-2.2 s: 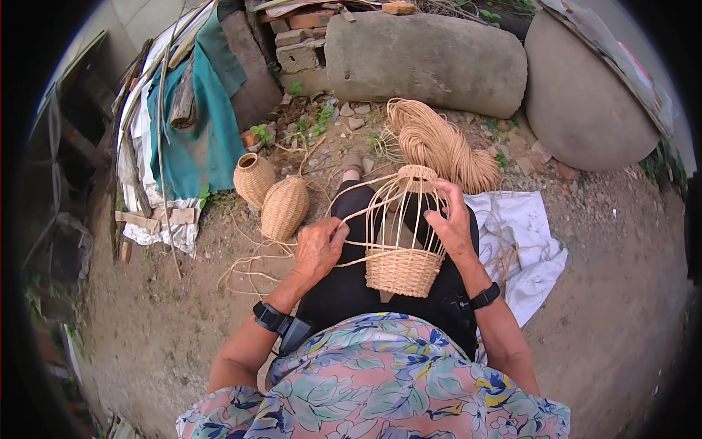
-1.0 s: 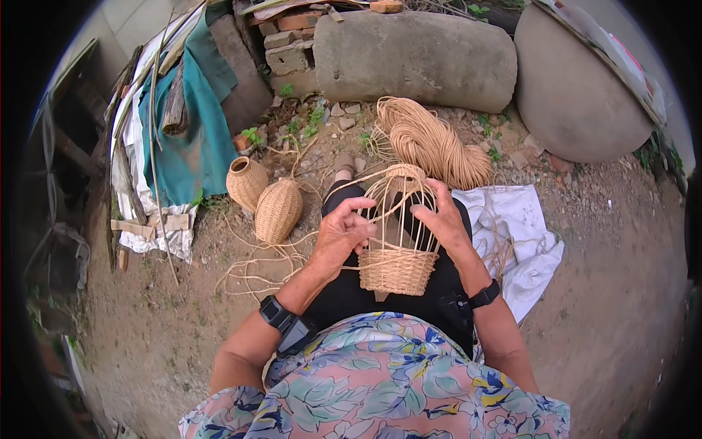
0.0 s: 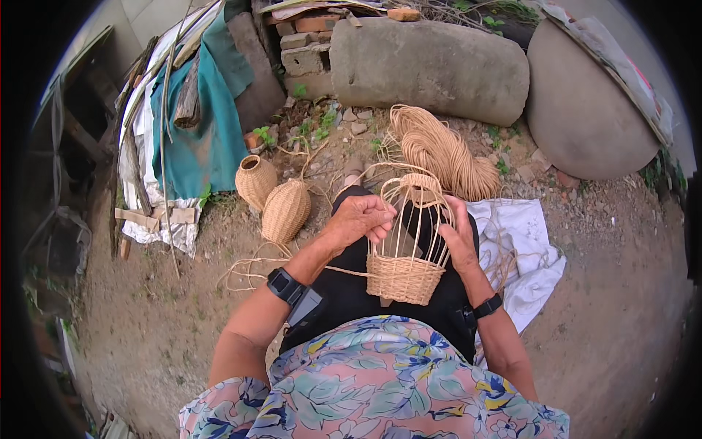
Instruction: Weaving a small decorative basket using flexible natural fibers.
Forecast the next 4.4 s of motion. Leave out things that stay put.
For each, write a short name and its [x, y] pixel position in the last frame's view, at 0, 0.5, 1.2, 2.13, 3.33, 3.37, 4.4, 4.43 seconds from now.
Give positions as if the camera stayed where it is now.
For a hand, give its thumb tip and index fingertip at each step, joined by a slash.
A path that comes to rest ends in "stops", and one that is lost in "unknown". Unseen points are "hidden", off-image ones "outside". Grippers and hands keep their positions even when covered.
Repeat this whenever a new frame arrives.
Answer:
long tan weaving strand: [378, 167] [383, 169] [328, 220] [302, 239] [362, 246] [364, 248] [333, 218] [337, 218]
left hand: [389, 211]/[390, 215] [383, 228]/[393, 217] [304, 228]/[300, 208] [252, 265]/[249, 257] [352, 247]/[353, 234] [352, 246]/[353, 236] [379, 231]/[382, 232] [387, 233]/[387, 232]
right hand: [443, 227]/[444, 198] [437, 223]/[445, 195] [436, 227]/[446, 196] [437, 227]/[447, 198] [432, 242]/[424, 228] [432, 244]/[422, 232] [430, 226]/[436, 192] [431, 226]/[438, 192]

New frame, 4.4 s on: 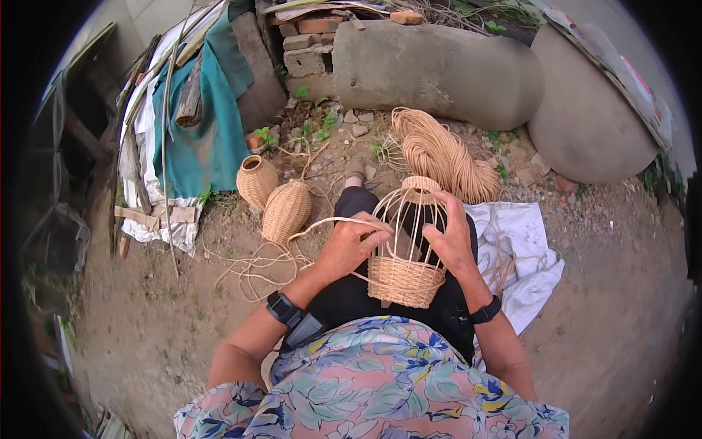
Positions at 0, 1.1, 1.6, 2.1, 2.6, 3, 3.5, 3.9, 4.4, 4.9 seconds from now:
long tan weaving strand: [338, 218] [353, 216] [354, 186] [356, 185] [356, 236] [392, 236] [400, 232] [369, 210] [358, 198] [349, 181]
left hand: [388, 234]/[387, 233] [345, 227]/[352, 231] [386, 210]/[388, 212] [389, 223]/[387, 207] [345, 245]/[354, 231] [369, 243]/[385, 237] [374, 236]/[391, 236] [347, 210]/[353, 195] [327, 202]/[332, 182] [317, 181]/[314, 181]
right hand: [431, 227]/[438, 194] [438, 223]/[451, 200] [446, 221]/[446, 205] [442, 222]/[444, 208] [444, 220]/[444, 207] [462, 217]/[461, 211] [452, 222]/[459, 203] [437, 225]/[451, 202] stops

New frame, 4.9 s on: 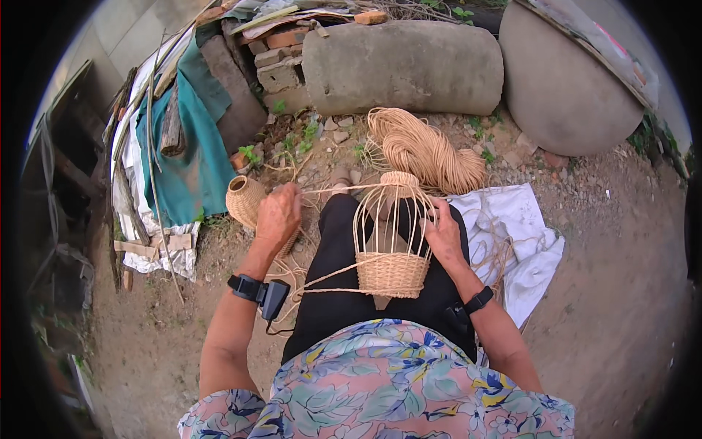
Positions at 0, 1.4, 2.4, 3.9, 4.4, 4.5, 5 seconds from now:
long tan weaving strand: [329, 190] [324, 280] [367, 238] [288, 259] [304, 242] [287, 248] [336, 246]
left hand: [298, 194]/[295, 195] [224, 271]/[226, 274] [354, 224]/[355, 213] [219, 240]/[218, 229] [254, 239]/[251, 242] [220, 245]/[218, 249] [320, 250]/[328, 264]

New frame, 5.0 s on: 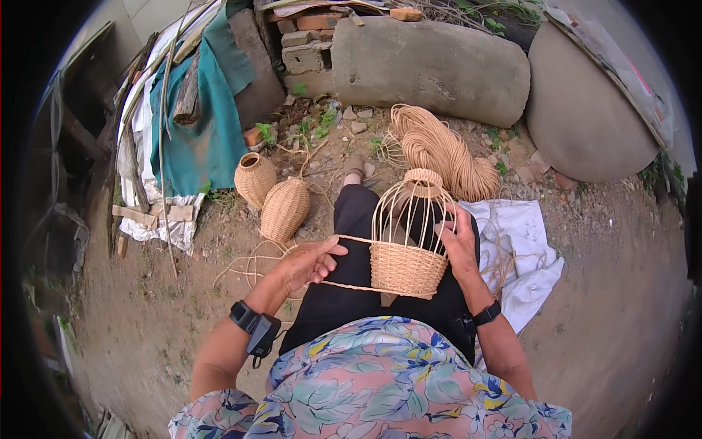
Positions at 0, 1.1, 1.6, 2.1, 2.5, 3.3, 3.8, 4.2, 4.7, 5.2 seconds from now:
partly woven basket: [412, 236] [410, 237] [415, 239] [410, 238] [462, 199] [466, 189] [420, 220] [409, 233] stops
long tan weaving strand: [349, 237] [338, 201] [361, 191] [354, 200] [290, 256] [388, 242] [346, 191] [361, 185] [372, 166] [380, 224]
left hand: [332, 239]/[337, 254] [389, 213]/[382, 201] [399, 224]/[406, 201] [331, 210]/[331, 189] [166, 299]/[162, 295] [398, 230]/[408, 201] [383, 202]/[394, 199] [403, 214]/[405, 218] [404, 220]/[408, 203] [369, 233]/[375, 231]
right hand: [438, 229]/[447, 205] [441, 228]/[447, 209] [425, 213]/[440, 186] [436, 216]/[444, 188] [490, 192]/[504, 167] [513, 192]/[533, 170] [457, 211]/[471, 188] [439, 222]/[449, 200] [424, 202]/[443, 182] [428, 208]/[436, 189]

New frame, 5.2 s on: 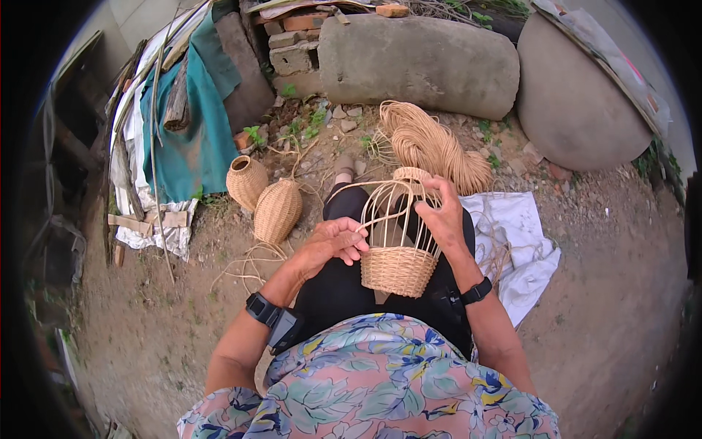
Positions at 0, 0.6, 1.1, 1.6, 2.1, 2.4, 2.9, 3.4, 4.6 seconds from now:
long tan weaving strand: [371, 222] [358, 181] [335, 219] [351, 185] [355, 177] [362, 173] [343, 214] [325, 206] [333, 190]
left hand: [360, 231]/[366, 229] [387, 225]/[393, 209] [319, 232]/[319, 230] [367, 205]/[371, 208] [380, 222]/[388, 208] [391, 226]/[399, 211] [328, 221]/[325, 207] [311, 199]/[317, 176] [374, 230]/[372, 227]
right hand: [419, 204]/[427, 184] [426, 212]/[434, 195] [429, 211]/[436, 195] [436, 216]/[439, 201] [435, 219]/[449, 200] [427, 222]/[441, 194] [429, 223]/[441, 195] [431, 223]/[441, 196] [432, 217]/[443, 197]

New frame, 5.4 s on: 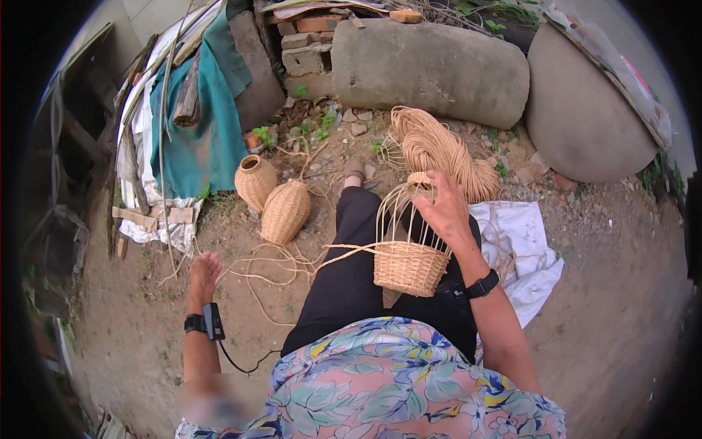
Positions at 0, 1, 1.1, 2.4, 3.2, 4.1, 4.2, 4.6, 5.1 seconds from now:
long tan weaving strand: [285, 259] [318, 253] [318, 253] [393, 218] [384, 212] [411, 226] [390, 221] [303, 235] [348, 230]
left hand: [204, 256]/[208, 254] [387, 224]/[391, 212] [386, 224]/[389, 214] [391, 229]/[389, 228] [374, 226]/[375, 221] [391, 243]/[407, 232] [371, 226]/[382, 213] [216, 208]/[217, 194] [331, 230]/[326, 228]
right hand: [420, 199]/[434, 176] [446, 227]/[458, 211] [446, 227]/[458, 211] [440, 220]/[450, 211] [437, 229]/[449, 200] [440, 225]/[453, 197] [443, 224]/[451, 197] [444, 223]/[451, 199] [442, 225]/[447, 206]

